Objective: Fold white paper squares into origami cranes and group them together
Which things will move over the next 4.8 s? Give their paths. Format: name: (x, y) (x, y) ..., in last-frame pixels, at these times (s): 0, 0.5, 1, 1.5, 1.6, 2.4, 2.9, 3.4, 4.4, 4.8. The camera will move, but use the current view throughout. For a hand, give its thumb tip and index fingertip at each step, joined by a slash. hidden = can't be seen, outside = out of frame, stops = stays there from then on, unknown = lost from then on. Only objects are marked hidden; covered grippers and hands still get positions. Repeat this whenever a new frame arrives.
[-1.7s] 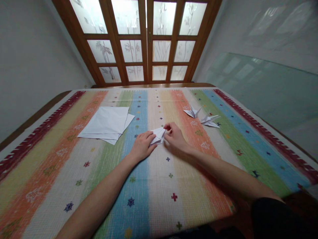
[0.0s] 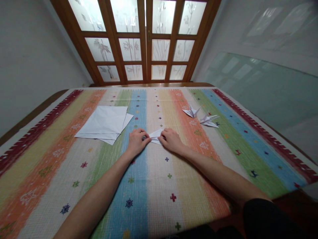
left hand: (151, 138)/(149, 139) (148, 137)/(146, 141) (149, 141)/(149, 139) (162, 156)/(159, 142) (162, 156)/(159, 142) (162, 156)/(158, 142) (156, 161)/(155, 143) (154, 140)/(152, 137) (151, 136)/(152, 134) (154, 135)/(153, 134)
right hand: (159, 137)/(161, 140) (159, 136)/(161, 139) (159, 136)/(161, 139) (159, 136)/(160, 139) (159, 136)/(161, 139) (164, 138)/(159, 136) (164, 142)/(158, 140) (168, 141)/(164, 142) (161, 133)/(160, 136) (161, 133)/(156, 132)

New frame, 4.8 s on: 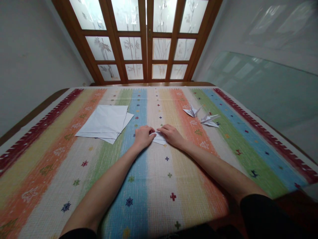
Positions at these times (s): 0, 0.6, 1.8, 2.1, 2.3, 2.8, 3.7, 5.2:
left hand: (154, 134)/(153, 133) (150, 136)/(150, 138) (144, 137)/(146, 136) (145, 138)/(147, 138) (146, 138)/(147, 139) (146, 137)/(146, 137) (146, 140)/(148, 140) (163, 148)/(156, 143)
right hand: (161, 132)/(156, 132) (161, 136)/(159, 138) (162, 135)/(157, 136) (163, 134)/(157, 135) (162, 133)/(158, 135) (157, 136)/(156, 137) (158, 138)/(158, 139) (168, 142)/(163, 136)

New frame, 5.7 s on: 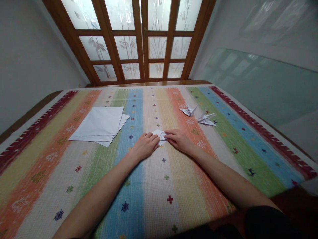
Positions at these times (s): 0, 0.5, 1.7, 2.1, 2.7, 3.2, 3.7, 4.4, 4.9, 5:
partly folded white paper crane: (160, 136) (160, 136) (158, 132) (152, 134) (159, 138) (154, 138) stops
left hand: (160, 146)/(158, 142) (161, 147)/(160, 140) (155, 136)/(156, 135) (153, 132)/(152, 135) (158, 131)/(152, 137) (152, 147)/(148, 147) (148, 142)/(146, 146) (146, 144)/(144, 146) (136, 142)/(134, 144) (136, 142)/(134, 143)
right hand: (167, 139)/(164, 139) (167, 139)/(166, 141) (161, 136)/(162, 127) (163, 137)/(165, 123) (160, 145)/(157, 147) (158, 141)/(159, 144) stops

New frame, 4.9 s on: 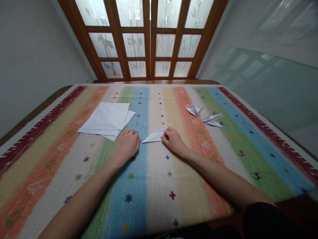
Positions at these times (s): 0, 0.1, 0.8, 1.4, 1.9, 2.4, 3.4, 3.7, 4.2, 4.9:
partly folded white paper crane: (157, 137) (156, 137) (159, 135) (155, 136) (157, 137) (157, 138) (162, 137) (165, 136) (162, 123) (158, 129)
left hand: (141, 138)/(138, 140) (141, 138)/(139, 139) (165, 163)/(159, 141) (169, 159)/(161, 140) (167, 157)/(159, 138) (168, 157)/(158, 139) (168, 156)/(163, 140) (166, 149)/(165, 142) (156, 129)/(158, 123) (156, 126)/(154, 128)
right hand: (162, 137)/(164, 140) (163, 137)/(164, 140) (163, 136)/(167, 139) (159, 131)/(155, 125) (158, 133)/(155, 135) (160, 136)/(155, 138) (174, 135)/(168, 133) (178, 131)/(173, 129) (180, 122)/(180, 117) (158, 129)/(161, 126)

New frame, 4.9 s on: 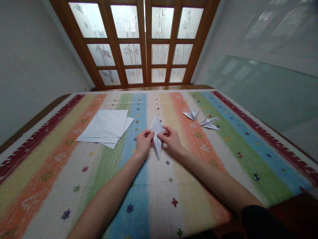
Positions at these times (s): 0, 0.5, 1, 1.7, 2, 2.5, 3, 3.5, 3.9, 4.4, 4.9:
partly folded white paper crane: (157, 135) (156, 134) (155, 131) (151, 127) (151, 128) (152, 128) (151, 130) (146, 130) (147, 132) (153, 136) (156, 136)
left hand: (155, 131)/(153, 134) (155, 133)/(148, 131) (154, 132)/(151, 134) (152, 130)/(151, 134) (154, 131)/(151, 131) (156, 132)/(153, 130) (153, 131)/(151, 132) (146, 127)/(145, 132) (148, 128)/(145, 126) (155, 132)/(151, 131) (157, 137)/(153, 135)
right hand: (157, 135)/(160, 131) (157, 133)/(159, 134) (158, 132)/(157, 134) (155, 137)/(150, 132) (155, 135)/(154, 133) (156, 132)/(155, 130) (153, 134)/(157, 133) (150, 142)/(153, 141) (154, 139)/(153, 131) (156, 139)/(155, 135) (157, 136)/(160, 137)

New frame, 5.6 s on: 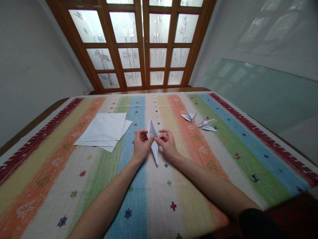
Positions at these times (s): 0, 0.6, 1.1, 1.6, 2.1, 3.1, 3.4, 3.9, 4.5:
partly folded white paper crane: (154, 139) (156, 135) (151, 133) (152, 138) (153, 133) (153, 134) (152, 133) (153, 133) (155, 133)
left hand: (154, 137)/(146, 134) (154, 137)/(149, 137) (151, 134)/(147, 134) (150, 136)/(147, 135) (155, 138)/(151, 140) (152, 136)/(151, 136) (154, 137)/(153, 137) (157, 141)/(153, 137) (154, 139)/(149, 138)
right hand: (155, 139)/(160, 133) (157, 135)/(160, 137) (155, 140)/(151, 135) (155, 142)/(153, 141) (155, 138)/(158, 142) (153, 141)/(156, 138) (154, 141)/(155, 137) (156, 137)/(157, 140) (156, 139)/(160, 136)

